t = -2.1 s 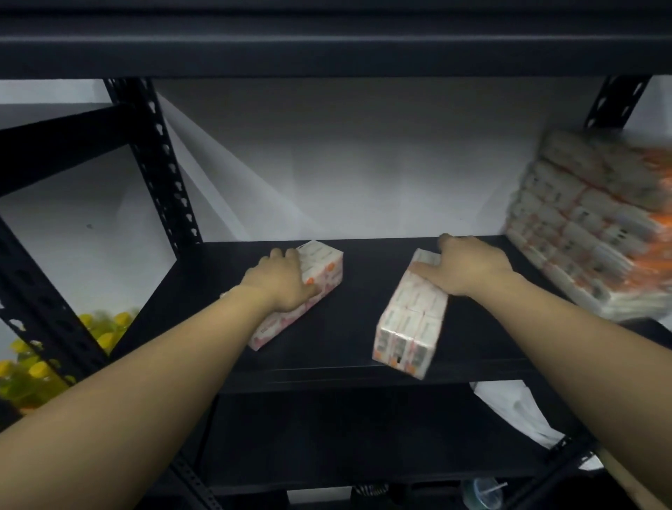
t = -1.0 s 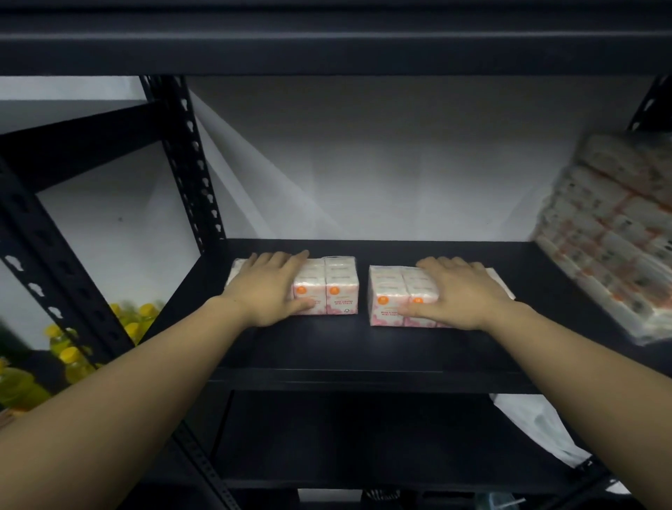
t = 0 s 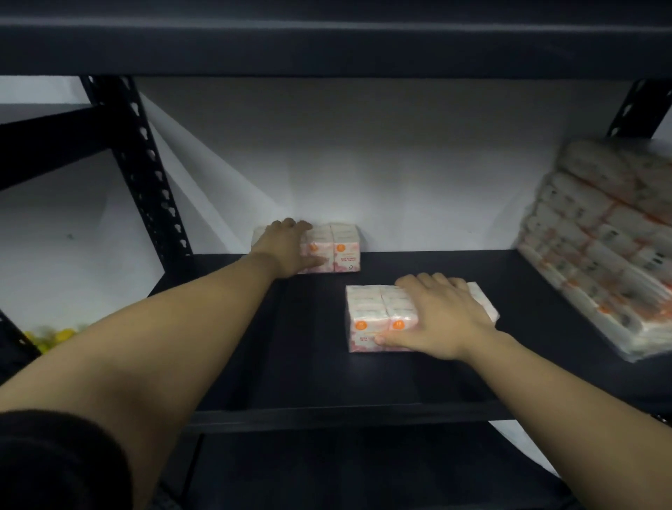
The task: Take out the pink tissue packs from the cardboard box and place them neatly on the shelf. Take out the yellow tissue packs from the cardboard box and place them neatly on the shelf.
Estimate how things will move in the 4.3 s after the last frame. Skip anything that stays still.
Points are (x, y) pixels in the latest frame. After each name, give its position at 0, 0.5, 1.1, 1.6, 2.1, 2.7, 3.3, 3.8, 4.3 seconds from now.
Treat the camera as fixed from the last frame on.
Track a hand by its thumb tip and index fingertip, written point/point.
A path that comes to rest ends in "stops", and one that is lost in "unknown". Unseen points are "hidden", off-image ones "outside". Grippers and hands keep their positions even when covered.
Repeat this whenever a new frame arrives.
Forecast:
pink tissue pack: (418, 315) (323, 288) (314, 272) (308, 276) stops
left hand: (322, 257)/(308, 226) (232, 307)/(215, 288) (233, 308)/(216, 289) (243, 336)/(236, 313) (296, 458)/(287, 401) outside outside outside outside
right hand: (378, 339)/(394, 288) (277, 306)/(294, 261) (265, 286)/(288, 247) (266, 308)/(298, 274) (344, 455)/(346, 407) outside outside outside outside

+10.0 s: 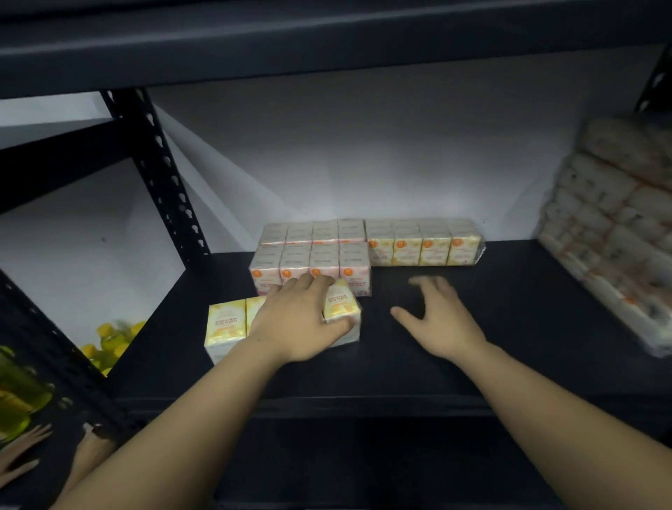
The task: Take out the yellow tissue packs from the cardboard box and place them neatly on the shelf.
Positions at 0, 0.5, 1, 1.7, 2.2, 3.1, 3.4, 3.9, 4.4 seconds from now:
yellow tissue pack: (284, 321) (333, 333) (386, 308) (413, 341) (442, 342) (470, 337) (472, 325) (466, 327) (447, 291)
left hand: (354, 312)/(336, 274) (401, 334)/(385, 285) (439, 254)/(388, 217) (369, 330)/(352, 305) (401, 328)/(399, 315) (442, 296)/(448, 283) (435, 323)/(438, 299) (394, 335)/(377, 277) (337, 291)/(333, 257)
right hand: (395, 304)/(411, 277) (428, 298)/(418, 309) (378, 324)/(415, 260) (409, 358)/(397, 294) (469, 336)/(468, 288) (477, 351)/(511, 289) (526, 305)/(560, 285) (438, 328)/(453, 288) (421, 307)/(429, 255)

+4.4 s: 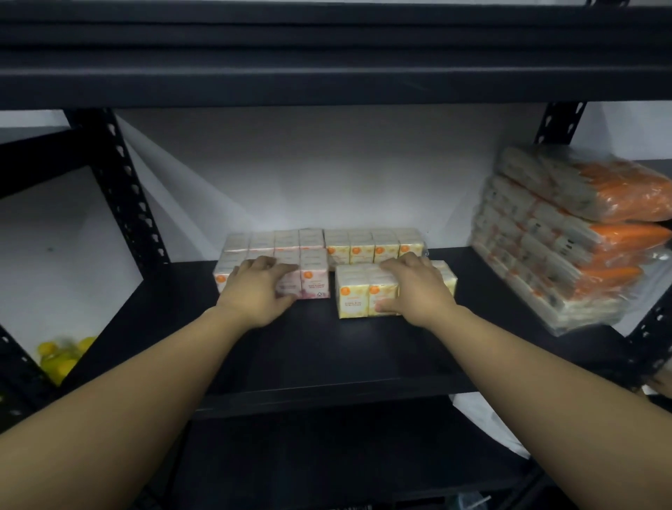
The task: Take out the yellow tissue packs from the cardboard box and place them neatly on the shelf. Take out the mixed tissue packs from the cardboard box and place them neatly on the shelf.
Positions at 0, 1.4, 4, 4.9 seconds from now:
yellow tissue pack: (396, 289) (380, 265) stops
left hand: (299, 293)/(295, 262) (288, 329)/(286, 288) outside outside
right hand: (374, 305)/(381, 259) (339, 307)/(346, 277) outside outside

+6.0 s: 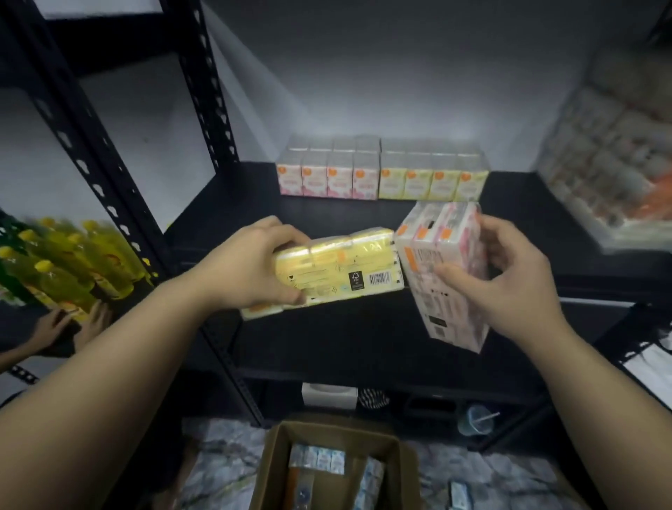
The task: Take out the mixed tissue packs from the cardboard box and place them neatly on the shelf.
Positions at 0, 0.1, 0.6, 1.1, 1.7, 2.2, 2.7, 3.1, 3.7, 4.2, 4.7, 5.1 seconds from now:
yellow tissue pack: (323, 271) (322, 246) (307, 211) (306, 206) (308, 203) (307, 204) (303, 208) (299, 214) (289, 245) (299, 237) (298, 223) (299, 214)
pink tissue pack: (446, 273) (443, 249) (424, 216) (459, 226) (455, 209) stops
left hand: (303, 301)/(313, 249) (302, 273)/(313, 221) (293, 224)/(306, 190) (337, 203)/(324, 181) (343, 202)/(327, 182) (342, 203)/(326, 182) (337, 212)/(325, 186) (333, 211)/(323, 190) (325, 207)/(286, 196) (305, 191)/(264, 179) (266, 229)/(259, 197) (262, 199)/(252, 201)
right hand: (441, 271)/(463, 219) (436, 243)/(457, 192) (392, 207)/(395, 180) (409, 226)/(411, 187) (405, 188)/(421, 182) (396, 220)/(419, 201) (358, 201)/(368, 189) (350, 215)/(354, 188) (328, 216)/(338, 198) (297, 237)/(312, 203) (321, 223)/(335, 194) (324, 205)/(342, 195)

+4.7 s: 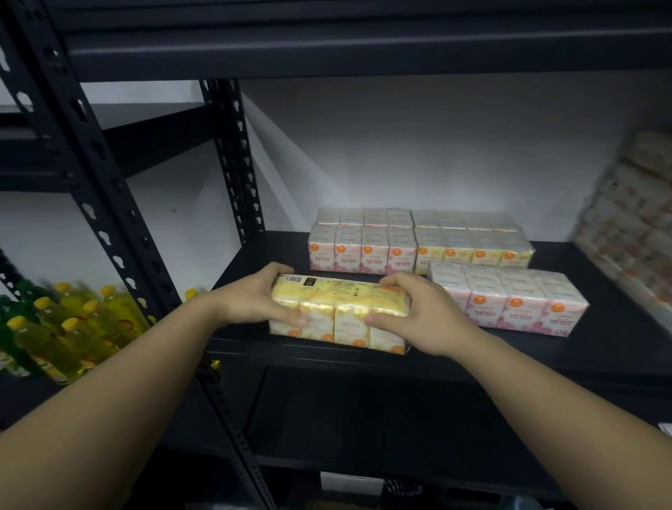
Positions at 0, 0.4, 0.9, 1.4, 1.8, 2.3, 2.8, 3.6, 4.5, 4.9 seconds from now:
yellow tissue pack: (339, 312) (340, 302) (337, 307) (307, 316) (311, 317) (365, 295) (343, 300) (339, 317) (339, 321) (345, 319)
pink tissue pack: (506, 300) (506, 300) (506, 300) (506, 300) (506, 300) (506, 300) (504, 296) (426, 282) (367, 270) (355, 266)
left hand: (306, 322)/(294, 279) (303, 289)/(288, 284) (297, 281)/(269, 282) (318, 290)/(301, 282) (323, 311)/(319, 287) (329, 319)/(336, 275) (357, 305)/(351, 264) (345, 327)/(349, 284) (345, 326)/(350, 281) (356, 326)/(358, 279)
right hand: (368, 317)/(378, 280) (370, 295)/(384, 279) (360, 299)/(373, 301) (329, 309)/(329, 311) (330, 266)/(329, 251) (351, 295)/(370, 278) (459, 285)/(465, 265) (420, 282)/(429, 255) (407, 288)/(419, 271) (419, 277)/(424, 261)

